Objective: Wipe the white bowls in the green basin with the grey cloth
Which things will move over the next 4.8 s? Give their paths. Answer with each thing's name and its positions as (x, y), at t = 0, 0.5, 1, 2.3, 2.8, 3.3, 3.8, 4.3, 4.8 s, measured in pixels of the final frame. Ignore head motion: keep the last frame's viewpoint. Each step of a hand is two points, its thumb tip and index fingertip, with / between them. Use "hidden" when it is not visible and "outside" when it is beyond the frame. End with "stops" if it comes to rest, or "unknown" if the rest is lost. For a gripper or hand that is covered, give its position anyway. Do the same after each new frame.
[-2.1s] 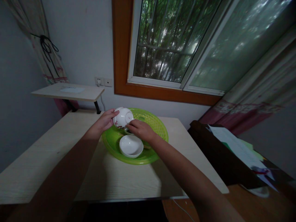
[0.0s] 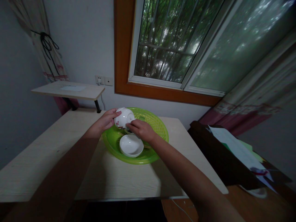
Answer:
grey cloth: (129, 129) (129, 129) (129, 129) (130, 128) (138, 127) (134, 122) (138, 122) (134, 120) (141, 124)
right hand: (130, 129)/(127, 126) (129, 128)/(129, 127) (129, 128)/(128, 126) (130, 127)/(131, 127) (137, 118)/(136, 119) (134, 123)/(130, 120) (137, 117)/(136, 113) (134, 121)/(131, 118) (139, 116)/(136, 114)

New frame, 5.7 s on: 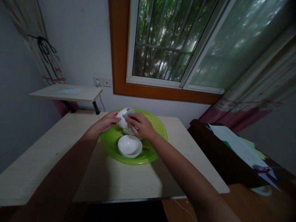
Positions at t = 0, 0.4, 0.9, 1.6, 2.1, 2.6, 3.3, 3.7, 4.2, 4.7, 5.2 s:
grey cloth: (130, 115) (136, 119) (132, 116) (135, 120) (127, 114) (122, 121) (131, 122) (133, 119) (130, 118) (130, 117) (131, 123)
left hand: (121, 120)/(124, 115) (121, 119)/(123, 114) (120, 117)/(122, 113) (120, 117)/(122, 113) (120, 118)/(122, 114) (116, 113)/(118, 111) (113, 111)/(115, 108) (114, 112)/(117, 110) stops
right hand: (131, 125)/(125, 119) (135, 118)/(131, 112) (133, 122)/(129, 114) (134, 119)/(132, 111) (130, 127)/(124, 117) (127, 134)/(120, 130) (134, 124)/(131, 121) (135, 120)/(132, 115) (132, 124)/(128, 122) (131, 123)/(128, 116) (131, 126)/(128, 121)

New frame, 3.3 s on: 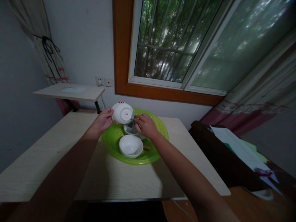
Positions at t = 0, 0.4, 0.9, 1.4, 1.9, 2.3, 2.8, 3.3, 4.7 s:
white bowl with red pattern: (123, 113) (124, 115) (123, 115) (123, 116) (123, 115) (123, 115) (122, 114) (123, 115) (145, 126)
grey cloth: (132, 122) (134, 120) (131, 118) (132, 117) (132, 123) (131, 127) (133, 126) (132, 127) (163, 121)
left hand: (115, 111)/(117, 108) (116, 112)/(119, 110) (117, 112)/(120, 110) (118, 113)/(122, 110) (117, 113)/(120, 109) (117, 113)/(121, 109) (117, 111)/(119, 108) (118, 112)/(120, 109) (141, 129)/(143, 126)
right hand: (136, 124)/(132, 121) (136, 121)/(133, 115) (133, 124)/(130, 122) (132, 123)/(129, 116) (133, 126)/(130, 121) (134, 124)/(130, 115) (136, 125)/(135, 121) (136, 123)/(137, 124) (165, 112)/(166, 113)

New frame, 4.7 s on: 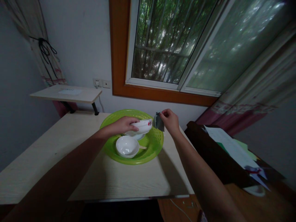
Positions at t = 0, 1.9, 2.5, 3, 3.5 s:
white bowl with red pattern: (141, 127) (143, 142) stops
white bowl: (133, 134) (130, 125) (130, 114) stops
grey cloth: (158, 122) hidden (141, 123) (130, 113) (124, 117)
left hand: (137, 130)/(139, 127) (124, 126)/(123, 126) (125, 110)/(124, 111) (124, 110)/(124, 113) (122, 108)/(122, 112)
right hand: (160, 113)/(161, 114) (138, 127)/(139, 127) (138, 114)/(138, 115) (129, 116)/(132, 114) (126, 123)/(123, 119)

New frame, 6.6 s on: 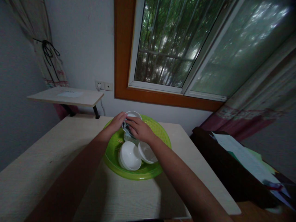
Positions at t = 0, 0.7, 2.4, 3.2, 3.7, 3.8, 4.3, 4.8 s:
grey cloth: (127, 128) (126, 123) (131, 125) (128, 128) (130, 123) (130, 122) (129, 119) (134, 119)
right hand: (130, 128)/(124, 121) (124, 135)/(124, 126) (124, 133)/(131, 127) (122, 141)/(123, 124) (131, 128)/(128, 123) (133, 128)/(130, 124) (124, 135)/(123, 126) (128, 126)/(133, 126)

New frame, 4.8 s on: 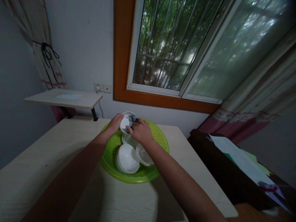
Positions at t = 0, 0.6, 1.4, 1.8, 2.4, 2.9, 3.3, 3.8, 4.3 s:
grey cloth: (132, 121) (126, 125) (125, 126) (125, 127) (127, 127) (126, 125) (129, 126) (124, 127) (128, 126)
right hand: (126, 128)/(131, 128) (126, 132)/(123, 129) (126, 129)/(128, 135) (123, 135)/(122, 131) (132, 127)/(132, 126) (125, 136)/(122, 130) (125, 135)/(129, 129) (123, 143)/(121, 130) (124, 138)/(127, 125)

